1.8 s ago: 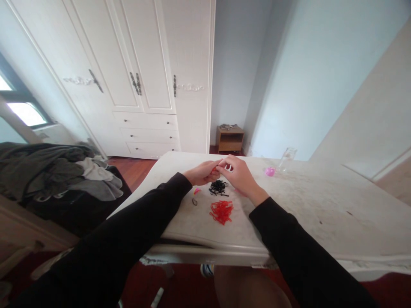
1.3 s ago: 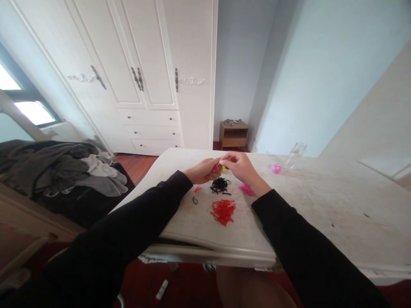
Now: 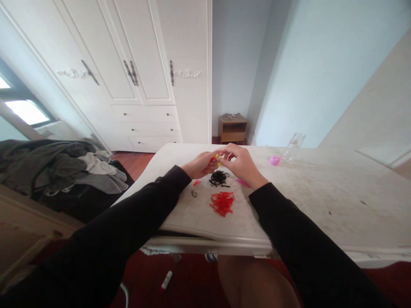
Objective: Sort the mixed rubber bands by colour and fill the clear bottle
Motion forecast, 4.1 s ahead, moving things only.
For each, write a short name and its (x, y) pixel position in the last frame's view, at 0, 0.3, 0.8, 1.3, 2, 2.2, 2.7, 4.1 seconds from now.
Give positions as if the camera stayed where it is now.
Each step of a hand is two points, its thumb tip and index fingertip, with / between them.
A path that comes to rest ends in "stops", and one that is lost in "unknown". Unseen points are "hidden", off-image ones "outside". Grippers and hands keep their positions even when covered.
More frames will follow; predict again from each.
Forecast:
bunch of mixed rubber bands: (213, 162) (213, 162) (214, 161) (209, 152) (211, 156) (211, 158) stops
left hand: (221, 152)/(211, 161) (222, 154)/(212, 162) (221, 158)/(213, 164) (213, 144)/(208, 153) (215, 150)/(209, 158) (218, 153)/(214, 158) (218, 160)/(213, 160) (218, 159)/(213, 158)
right hand: (219, 158)/(217, 157) (221, 158)/(219, 159) (225, 156)/(222, 157) (227, 156)/(224, 158) (218, 151)/(216, 152) (213, 159)/(210, 160) stops

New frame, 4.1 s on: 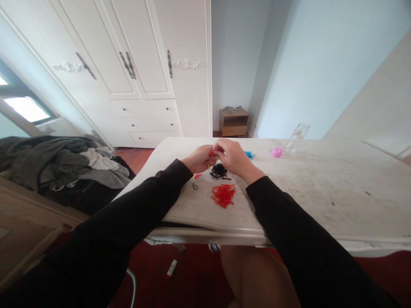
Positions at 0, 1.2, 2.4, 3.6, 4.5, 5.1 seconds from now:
bunch of mixed rubber bands: (211, 154) (216, 157) (214, 159) (215, 159) (215, 158) (219, 162)
left hand: (219, 152)/(213, 151) (223, 153)/(218, 154) (223, 150)/(219, 155) (223, 151)/(221, 159) (223, 155)/(218, 156) (227, 158)/(223, 161)
right hand: (216, 152)/(216, 154) (223, 145)/(223, 148) (219, 155)/(220, 154) (224, 154)/(225, 157) (250, 163)/(252, 165) (226, 156)/(227, 157)

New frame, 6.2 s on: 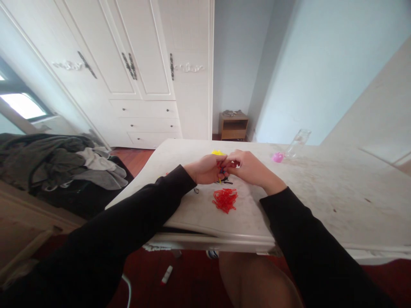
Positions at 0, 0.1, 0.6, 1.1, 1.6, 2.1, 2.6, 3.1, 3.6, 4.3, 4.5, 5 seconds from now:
bunch of mixed rubber bands: (222, 171) (222, 171) (222, 171) (222, 168) (233, 187) (230, 192) hidden hidden hidden hidden hidden hidden
blue rubber band: hidden hidden (225, 169) (248, 149) hidden hidden hidden hidden hidden hidden hidden hidden
left hand: (229, 159)/(231, 163) (230, 160)/(233, 163) (231, 162)/(234, 163) (228, 157)/(232, 163) (242, 182)/(231, 190) (244, 202)/(238, 203) (209, 124)/(219, 140) (218, 135)/(219, 142) (222, 151)/(219, 149) (196, 143)/(199, 140) (204, 167)/(205, 164) (204, 168)/(205, 169)
right hand: (228, 170)/(223, 171) (229, 169)/(223, 170) (229, 168)/(223, 170) (251, 150)/(249, 150) (252, 152)/(250, 151) (253, 152)/(250, 154) (247, 152)/(245, 156) (222, 158)/(223, 164) (252, 147)/(249, 147) (259, 158)/(255, 159) stops

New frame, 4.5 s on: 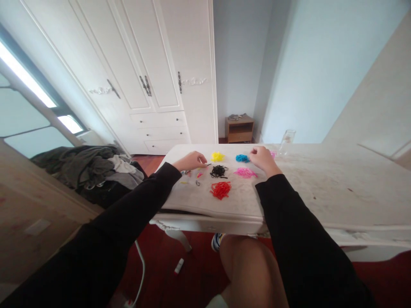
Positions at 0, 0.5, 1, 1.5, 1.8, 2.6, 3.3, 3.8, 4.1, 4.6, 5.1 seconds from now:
pink rubber band: hidden hidden hidden hidden hidden hidden hidden hidden (211, 160) (227, 160) (229, 161)
left hand: (205, 166)/(206, 164) (204, 166)/(206, 167) (214, 166)/(215, 166) (213, 163)/(213, 162) (207, 168)/(207, 168) (196, 163)/(195, 165) (205, 165)/(204, 165) (203, 164)/(203, 165) (213, 161)/(212, 161) (233, 165)/(226, 161) (230, 168)/(229, 161)
right hand: (253, 156)/(249, 158) (252, 156)/(249, 157) (251, 157)/(248, 158) (251, 157)/(248, 159) (251, 157)/(248, 159) (251, 158)/(248, 160) (251, 158)/(249, 160) (251, 158)/(249, 159) (236, 159)/(237, 158) (229, 166)/(229, 161) (229, 165)/(231, 164)

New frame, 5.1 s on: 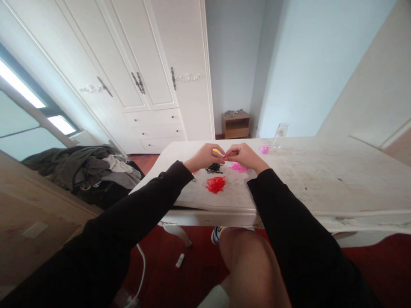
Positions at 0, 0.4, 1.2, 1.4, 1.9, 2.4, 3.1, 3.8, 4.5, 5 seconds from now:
red rubber band: (195, 171) (195, 171) (195, 171) (194, 170) (193, 158) hidden hidden (222, 151) (220, 176) hidden
left hand: (224, 163)/(223, 156) (226, 157)/(223, 150) (196, 170)/(195, 167) (195, 172)/(195, 169) (193, 163)/(194, 158) (207, 153)/(205, 151) (213, 145)/(211, 144) (225, 152)/(222, 148) (219, 177)/(222, 177) (200, 162)/(198, 162)
right hand: (223, 160)/(225, 159) (224, 156)/(226, 156) (240, 159)/(243, 162) (238, 156)/(243, 160) (238, 153)/(244, 157) (238, 154)/(244, 157) (237, 155)/(244, 158) (232, 153)/(232, 153) (240, 155)/(242, 157) (239, 154)/(239, 156)

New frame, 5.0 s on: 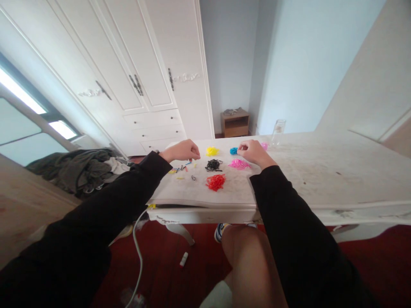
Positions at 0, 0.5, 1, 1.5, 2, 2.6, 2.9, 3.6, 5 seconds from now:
small clump of blue, black and pink rubber bands: (184, 167) (184, 167) (184, 167) (187, 167) (189, 163) (218, 159) (210, 162) (204, 163) (217, 141)
left hand: (199, 160)/(198, 161) (177, 167)/(173, 164) (185, 161)/(185, 159) (190, 170)/(189, 167) (188, 164)/(187, 167) (221, 160)/(218, 160) (215, 160)/(211, 161) (211, 161)/(208, 160) (219, 137)/(214, 138)
right hand: (238, 152)/(238, 154) (237, 152)/(239, 155) (237, 152)/(241, 156) (237, 153)/(241, 157) (236, 152)/(242, 156) (223, 161)/(222, 157) (221, 167)/(222, 167) (220, 167)/(220, 169) (243, 147)/(242, 150)

